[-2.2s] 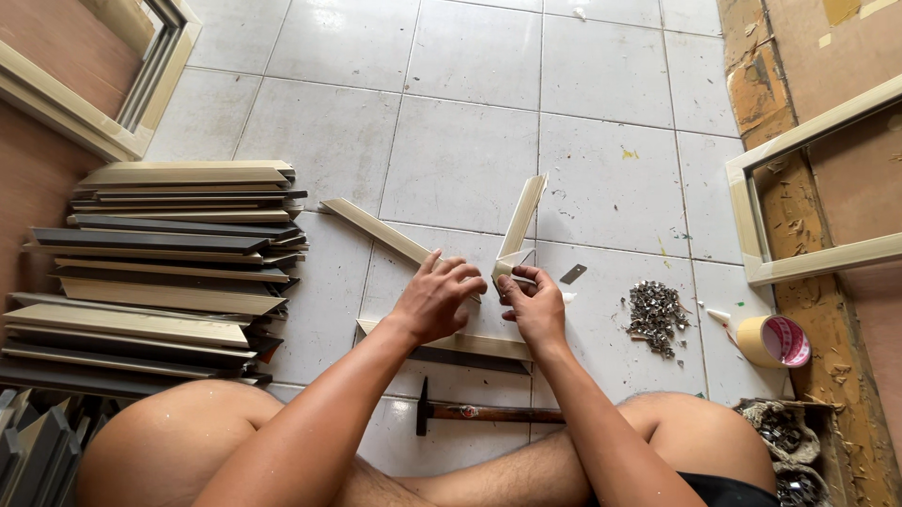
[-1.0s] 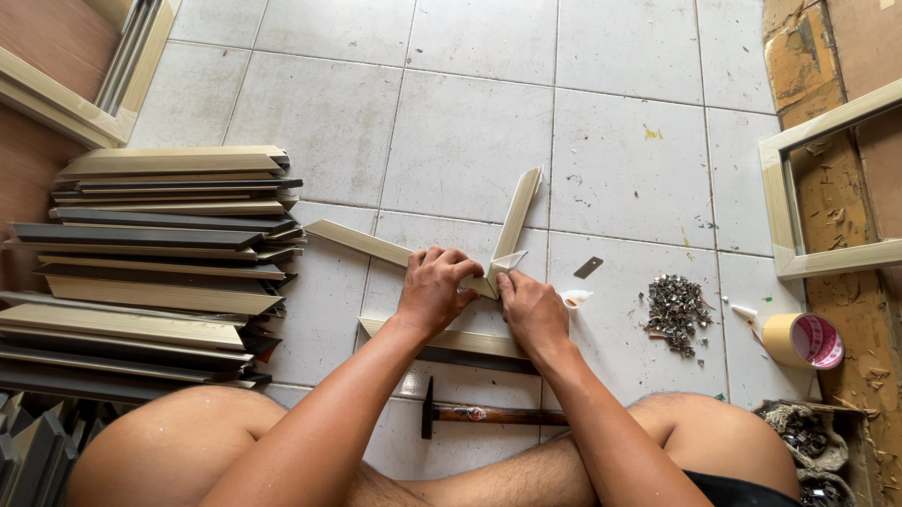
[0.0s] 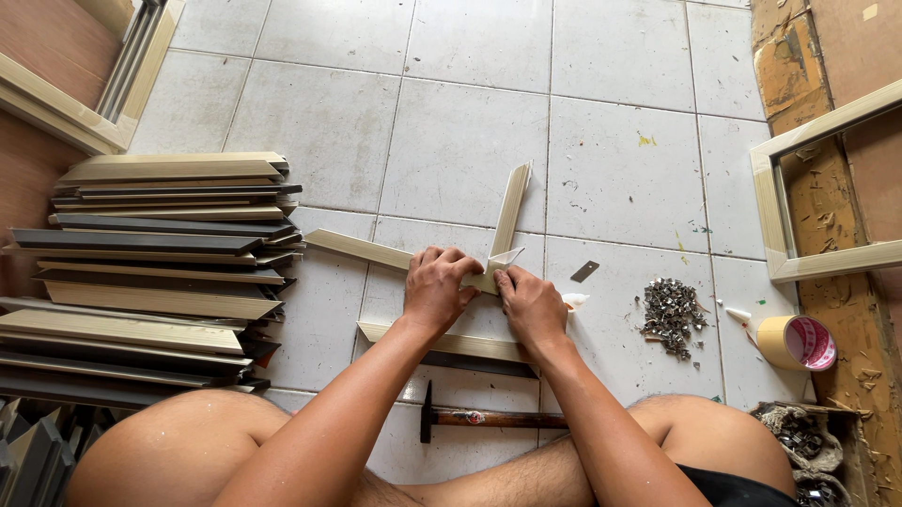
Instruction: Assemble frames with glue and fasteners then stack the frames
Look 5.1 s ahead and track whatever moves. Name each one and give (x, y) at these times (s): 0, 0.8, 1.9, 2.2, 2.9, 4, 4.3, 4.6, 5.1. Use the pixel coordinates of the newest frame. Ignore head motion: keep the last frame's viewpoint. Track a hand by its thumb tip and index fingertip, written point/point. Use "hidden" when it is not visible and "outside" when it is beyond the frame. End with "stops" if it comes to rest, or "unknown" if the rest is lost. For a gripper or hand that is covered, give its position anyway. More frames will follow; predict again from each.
small white glue bottle: (574, 301) (574, 301) (574, 301) (574, 301) (574, 301) (574, 301) (560, 300) (524, 314) (535, 308)
long cream mitred frame strip: (452, 344) (456, 360) (457, 375) stops
dark grey mitred frame strip: (461, 362) (447, 377) (460, 394) stops
left hand: (473, 292)/(477, 273) (467, 288)/(478, 263) (478, 289)/(479, 269) (479, 289)/(481, 270) (485, 291)/(496, 267) (485, 292)/(501, 282) stops
right hand: (500, 270)/(502, 294) (467, 354)/(453, 349) (501, 267)/(500, 292) (501, 267)/(499, 291) (508, 281)/(500, 295) (593, 318)/(616, 293) (553, 301)/(560, 297) (514, 316)/(515, 313) (525, 305)/(528, 308)

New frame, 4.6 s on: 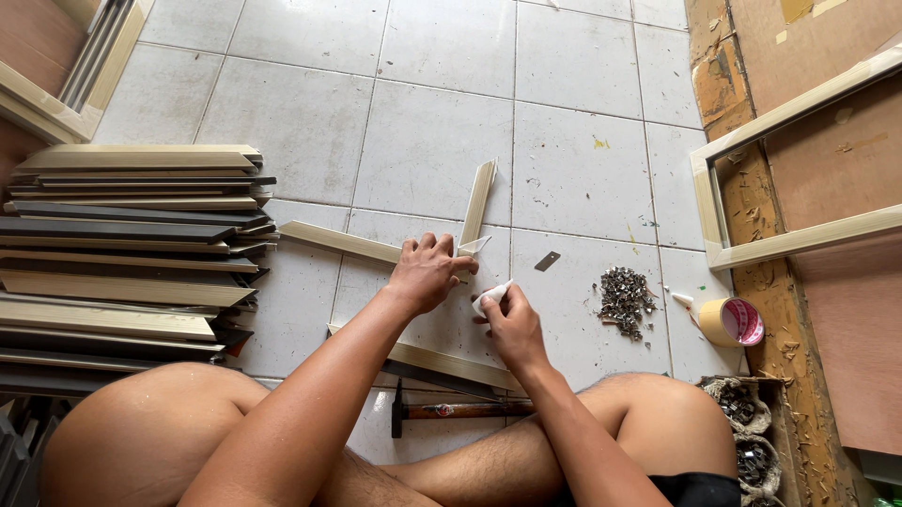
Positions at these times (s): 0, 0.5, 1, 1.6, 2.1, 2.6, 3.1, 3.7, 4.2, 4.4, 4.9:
small white glue bottle: (492, 297) (502, 291) (482, 302) (479, 303) (480, 301) (480, 301) (531, 273) stops
right hand: (483, 298)/(484, 297) (493, 288)/(496, 293) (478, 313)/(487, 311) (479, 312)/(486, 313) (479, 307)/(487, 311) (478, 306)/(487, 309) (524, 276)/(530, 264) (476, 295)/(482, 289) (487, 294)/(494, 289) (495, 301)/(495, 302) (494, 291)/(491, 290)

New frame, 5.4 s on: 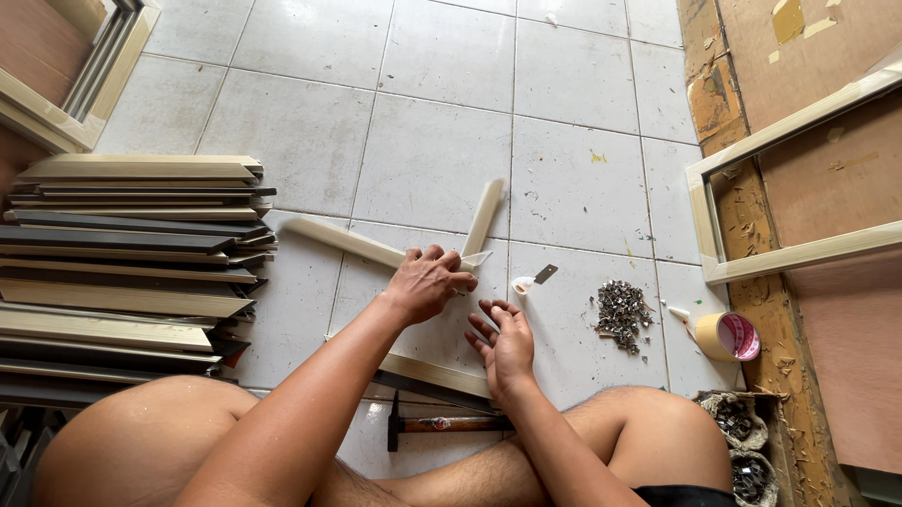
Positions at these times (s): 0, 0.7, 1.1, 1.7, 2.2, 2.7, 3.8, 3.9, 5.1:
long cream mitred frame strip: (374, 251) (379, 244) (383, 256) (390, 237) (397, 202) (415, 185) (412, 182) (415, 181) (432, 179)
short cream mitred frame strip: (479, 230) (494, 236) (498, 252) (524, 256) (548, 320) (542, 339) (486, 374) (487, 370) (484, 377)
small white glue bottle: (521, 287) (521, 287) (521, 287) (521, 287) (521, 287) (521, 287) (485, 304) stops
left hand: (455, 292)/(466, 290) (459, 295)/(469, 289) (429, 269)/(408, 268) (449, 326)/(406, 274) (449, 290)/(426, 257) (450, 322)/(470, 278) (446, 310)/(451, 291) stops
right hand: (494, 310)/(495, 305) (489, 297)/(483, 286) (482, 282)/(471, 281) (470, 295)/(472, 291) (463, 316)/(473, 306) (470, 314)/(470, 291) (474, 316)/(475, 304) (475, 320)/(473, 307) (469, 315)/(467, 305)

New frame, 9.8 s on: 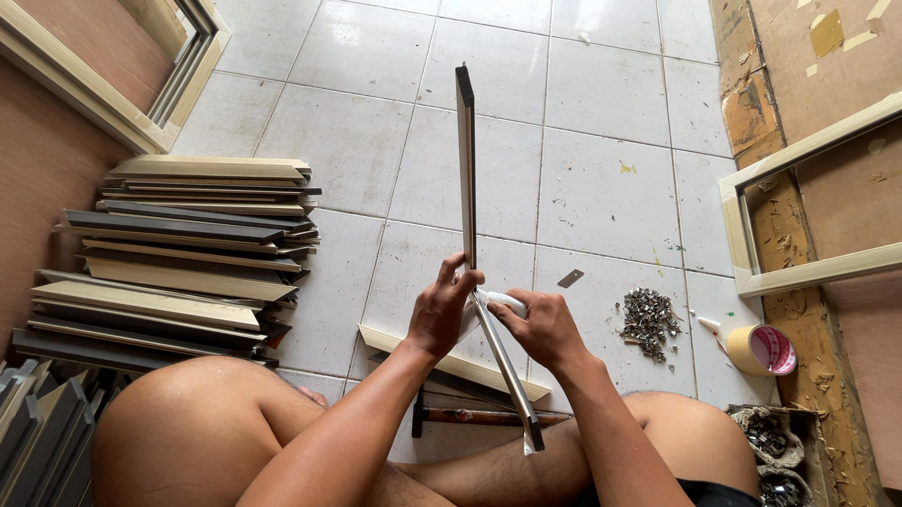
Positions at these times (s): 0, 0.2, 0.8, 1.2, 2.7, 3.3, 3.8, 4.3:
long cream mitred frame strip: (468, 179) (465, 178) (441, 180) (398, 209) (411, 208) (408, 208) stops
short cream mitred frame strip: (507, 372) (508, 371) (516, 360) (453, 354) stops
small white glue bottle: (506, 303) (506, 304) (517, 295) (522, 289) (518, 298) (519, 297) (524, 297) (551, 295)
left hand: (473, 299)/(480, 286) (479, 300)/(480, 285) (473, 297)/(476, 282) (495, 300)/(473, 271) (472, 289)/(487, 266) (497, 300)/(480, 267) (501, 303)/(476, 268) (499, 302)/(471, 269)
right hand: (493, 304)/(498, 314) (492, 305)/(497, 315) (505, 296)/(504, 289) (508, 290)/(508, 294) (503, 294)/(503, 301) (508, 294)/(508, 300) (512, 295)/(512, 301) (547, 303)/(547, 286)

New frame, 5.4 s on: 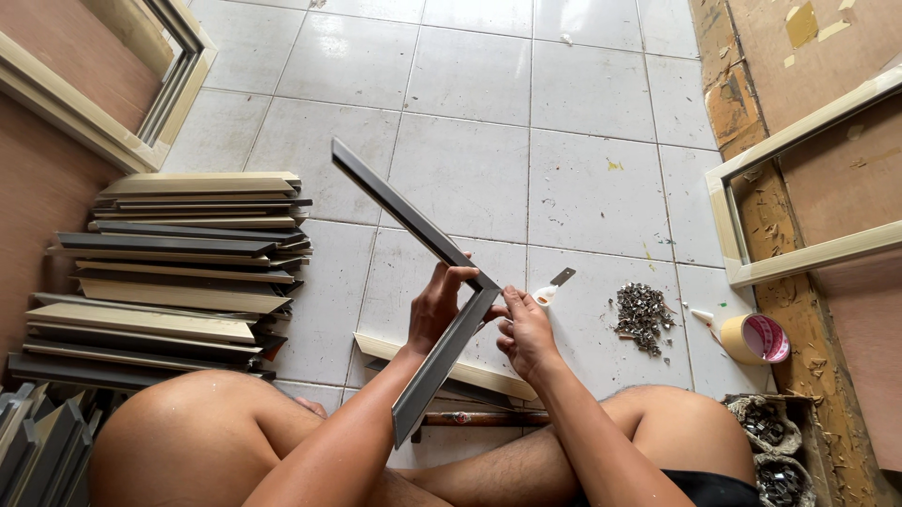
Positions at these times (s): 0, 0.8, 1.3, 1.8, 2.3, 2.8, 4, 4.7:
long cream mitred frame strip: (409, 215) (427, 223) (414, 229) (426, 230) stops
short cream mitred frame strip: (443, 362) (530, 263) (511, 257) (530, 246) stops
long cream mitred frame strip: (454, 370) (454, 370) (454, 370) (454, 370) (434, 374) (481, 320) (454, 326) (413, 278)
left hand: (489, 302)/(477, 272) (481, 294)/(447, 254) (443, 262)/(427, 263) (454, 296)/(456, 289) (440, 324)/(435, 307) (476, 321)/(480, 306) (460, 314)/(458, 319) (462, 332)/(463, 321)
right hand: (507, 282)/(503, 291) (514, 269)/(501, 293) (499, 281)/(484, 282) (474, 371)/(470, 336) (465, 389)/(468, 369) (482, 340)/(474, 326) (546, 297)/(537, 293) (453, 397)/(454, 365)

